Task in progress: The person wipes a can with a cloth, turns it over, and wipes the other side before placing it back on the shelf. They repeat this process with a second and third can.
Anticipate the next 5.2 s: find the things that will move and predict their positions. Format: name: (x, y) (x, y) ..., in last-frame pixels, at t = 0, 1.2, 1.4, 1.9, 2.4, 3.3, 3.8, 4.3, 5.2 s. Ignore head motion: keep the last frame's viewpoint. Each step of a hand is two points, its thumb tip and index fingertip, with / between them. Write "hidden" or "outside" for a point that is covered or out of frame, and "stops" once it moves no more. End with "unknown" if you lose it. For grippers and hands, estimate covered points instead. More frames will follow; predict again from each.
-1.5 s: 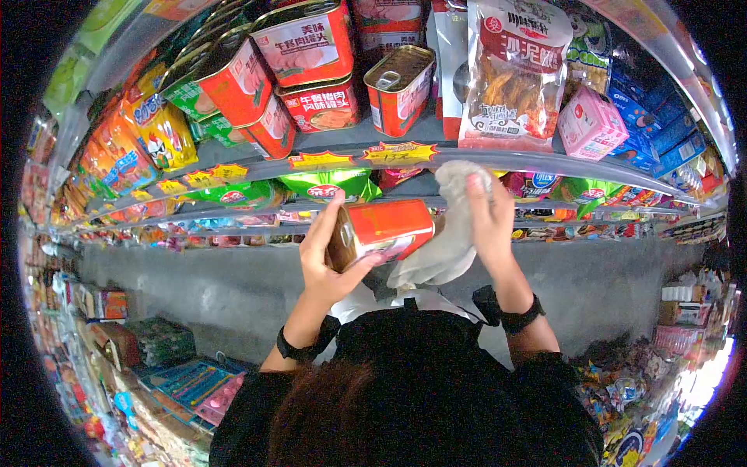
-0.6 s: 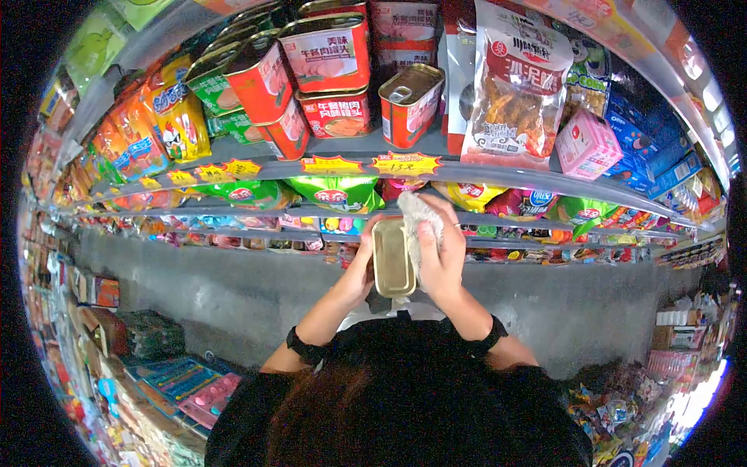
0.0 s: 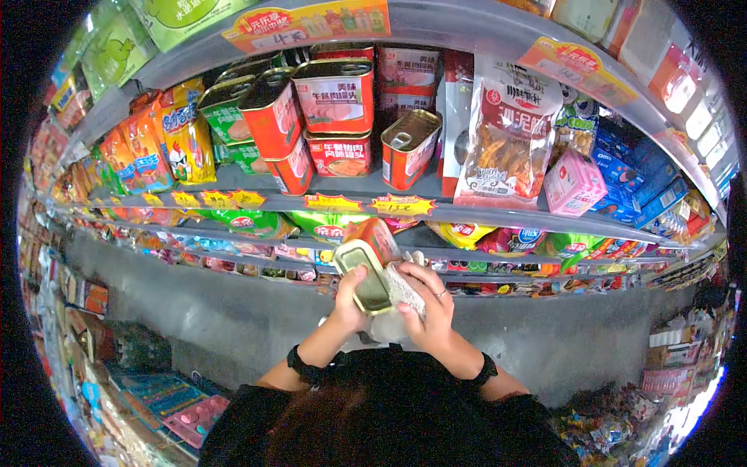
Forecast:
red luncheon meat can with pink label: (369, 266) (439, 252) (440, 254) (386, 229) (413, 99) (352, 149) (338, 166) (312, 196) (194, 169)
light gray cloth: (405, 292) (445, 312) (432, 317) (452, 295) (446, 302) (453, 301) (449, 304) (456, 301) (435, 307)
left hand: (360, 269)/(359, 232) (421, 285)/(434, 213) (414, 275)/(399, 195) (391, 265)/(367, 214) (427, 128)/(380, 101) (363, 180)/(321, 140) (342, 193)/(311, 157) (324, 227)/(287, 193) (202, 168)/(185, 179)
right hand: (397, 301)/(399, 275) (431, 289)/(446, 251) (436, 296)/(447, 251) (438, 284)/(456, 249) (447, 278)/(457, 249) (458, 280)/(462, 258) (450, 285)/(452, 267) (464, 277)/(469, 261) (450, 280)/(454, 266)

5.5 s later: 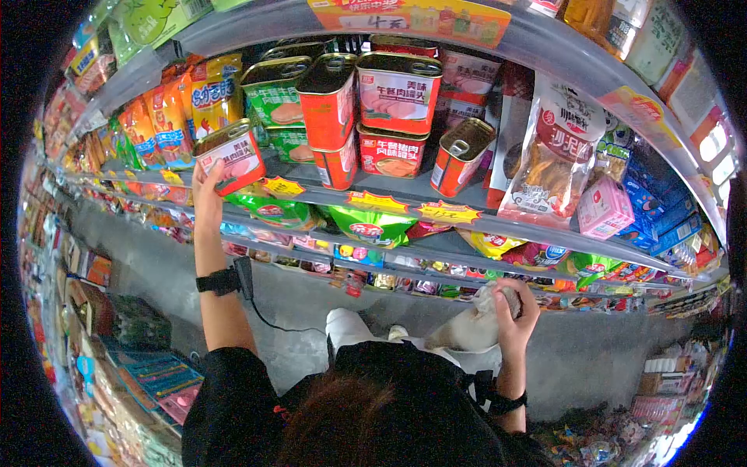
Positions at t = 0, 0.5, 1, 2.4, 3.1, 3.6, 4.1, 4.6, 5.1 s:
red luncheon meat can with pink label: (230, 158) (238, 146) stops
light gray cloth: (474, 320) (426, 309) (398, 302) (397, 301) (398, 295) (361, 262) (310, 256) (302, 261) (303, 260)
left hand: (219, 161)/(213, 148) (224, 150)/(228, 134) (231, 153)/(225, 120) (230, 158)/(228, 121) (230, 157)/(215, 119) (364, 318)/(358, 218) (323, 282)/(311, 218) (310, 288)/(305, 220) (313, 284)/(306, 224)
right hand: (496, 296)/(499, 284) (456, 287)/(460, 277) (427, 276)/(432, 265) (424, 274)/(428, 264) (422, 267)/(426, 258) (353, 236)/(352, 216) (455, 129)/(458, 117) (458, 75)/(465, 50) (461, 61)/(463, 41)

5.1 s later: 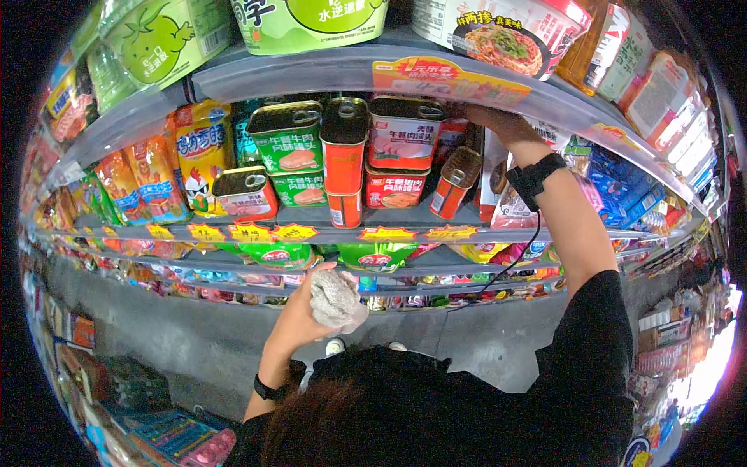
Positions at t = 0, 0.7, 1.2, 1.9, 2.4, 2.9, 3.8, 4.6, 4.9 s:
red luncheon meat can with pink label: (454, 114) (454, 114) (460, 113) (501, 178) (408, 273) (394, 264) (423, 280) (400, 276) (397, 271)
light gray cloth: (336, 300) (332, 303) (328, 303) (350, 311) (399, 329) (392, 319) (455, 306) (448, 288) (430, 278)
left hand: (349, 319)/(333, 266) (346, 321)/(329, 270) (336, 319)/(322, 267) (360, 323)/(356, 283) (402, 325)/(417, 299) (408, 322)/(409, 285) (408, 313)/(430, 299) (396, 292)/(387, 254) (393, 287)/(395, 258)
right hand: (451, 98)/(448, 77) (442, 113)/(442, 90) (451, 115)/(451, 89) (506, 199)/(521, 148) (420, 291)/(411, 239) (403, 343)/(409, 300) (432, 306)/(446, 258) (434, 278)/(464, 262) (399, 308)/(392, 292)

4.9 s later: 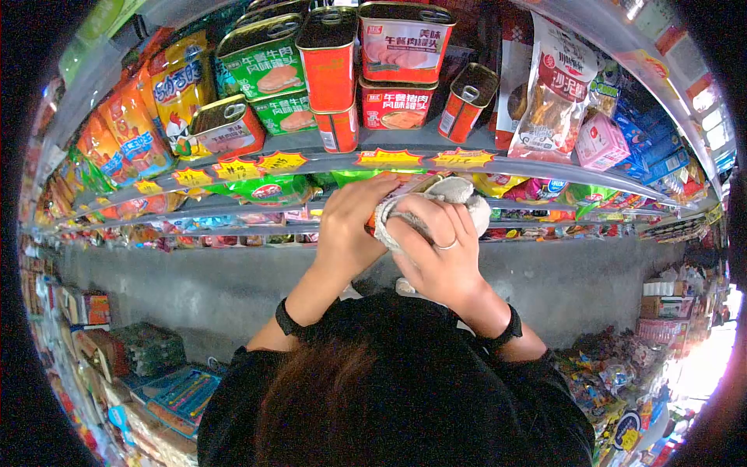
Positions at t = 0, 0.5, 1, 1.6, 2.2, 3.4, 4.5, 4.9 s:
red luncheon meat can with pink label: (397, 201) (399, 212) (397, 205) (385, 205) (385, 209) (371, 194) (384, 201) (388, 203)
light gray cloth: (438, 210) (453, 219) (423, 235) (439, 217) (463, 208) (421, 239) (429, 228) (431, 234)
left hand: (394, 221)/(396, 184) (391, 228)/(388, 187) (392, 223)/(387, 185) (379, 219)/(374, 176) (385, 220)/(374, 178) (370, 206)/(353, 167) (382, 224)/(371, 180) (387, 231)/(378, 182)
right hand: (399, 246)/(390, 227) (453, 193)/(453, 168) (412, 250)/(393, 228) (419, 257)/(394, 239) (440, 214)/(432, 183) (418, 214)/(407, 187) (445, 204)/(429, 179) (446, 198)/(433, 176)

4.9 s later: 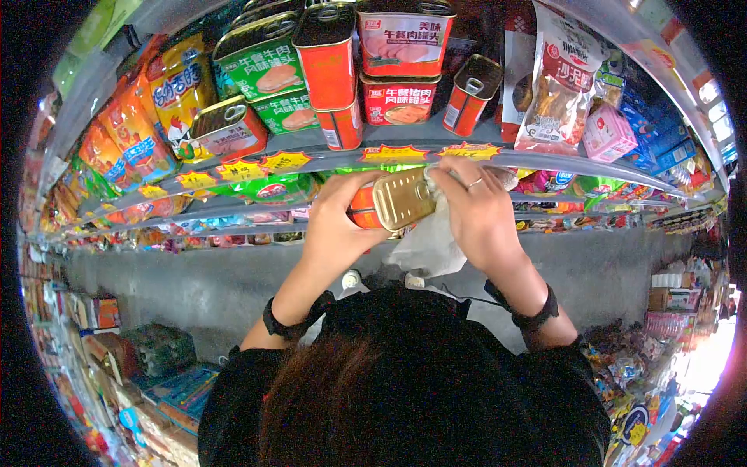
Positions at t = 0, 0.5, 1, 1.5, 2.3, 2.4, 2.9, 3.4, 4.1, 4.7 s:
red luncheon meat can with pink label: (393, 201) (382, 195) (388, 186) (376, 201) (392, 196) (385, 202) (397, 216) (433, 232) (461, 233) (470, 259)
light gray cloth: (438, 231) (438, 219) (407, 240) (438, 208) (418, 237) (435, 226) (464, 200) (457, 169) (512, 240) (487, 268)
left hand: (393, 229)/(382, 179) (371, 215)/(371, 169) (368, 208)/(373, 163) (373, 217)/(369, 182) (382, 221)/(392, 186) (381, 222)/(387, 187) (401, 246)/(393, 184) (424, 246)/(421, 203) (416, 219)/(454, 206) (444, 244)/(472, 235)
right hand: (452, 194)/(438, 172) (445, 207)/(430, 192) (401, 251)/(384, 229) (433, 203)/(425, 181) (422, 239)/(412, 215) (445, 208)/(438, 182) (478, 180)/(470, 165) (471, 201)/(469, 169) (508, 249)/(525, 202) (489, 283)/(490, 254)

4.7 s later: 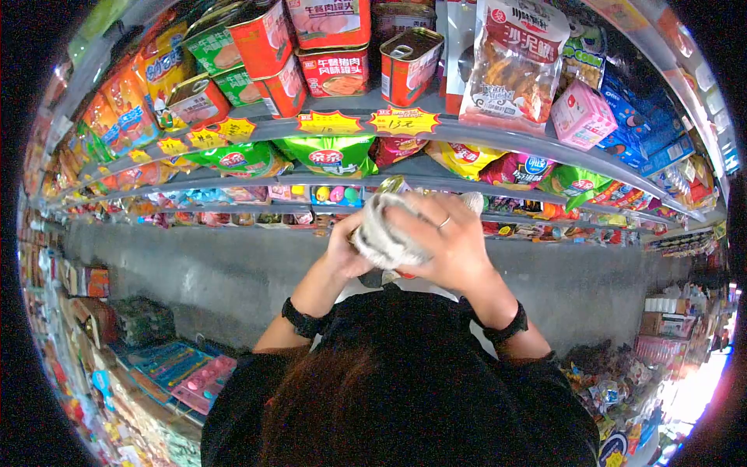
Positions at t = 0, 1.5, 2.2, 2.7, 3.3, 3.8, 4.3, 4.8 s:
red luncheon meat can with pink label: (391, 228) (380, 198) (373, 194) (364, 193) (364, 201) (372, 199) (366, 194) (377, 184)
light gray cloth: (394, 231) (437, 203) (411, 228) (420, 209) (429, 196) (408, 200) (398, 199) (435, 195)
left hand: (360, 208)/(396, 203) (352, 185)/(367, 165) (342, 172)/(371, 166) (328, 174)/(355, 161) (350, 197)/(339, 154) (383, 214)/(363, 167) (388, 212)/(365, 168) (361, 181)/(349, 154)
right hand: (402, 253)/(391, 212) (426, 212)/(438, 172) (415, 245)/(397, 218) (422, 229)/(411, 201) (424, 220)/(421, 178) (414, 217)/(420, 169) (396, 221)/(400, 182) (418, 189)/(430, 157)

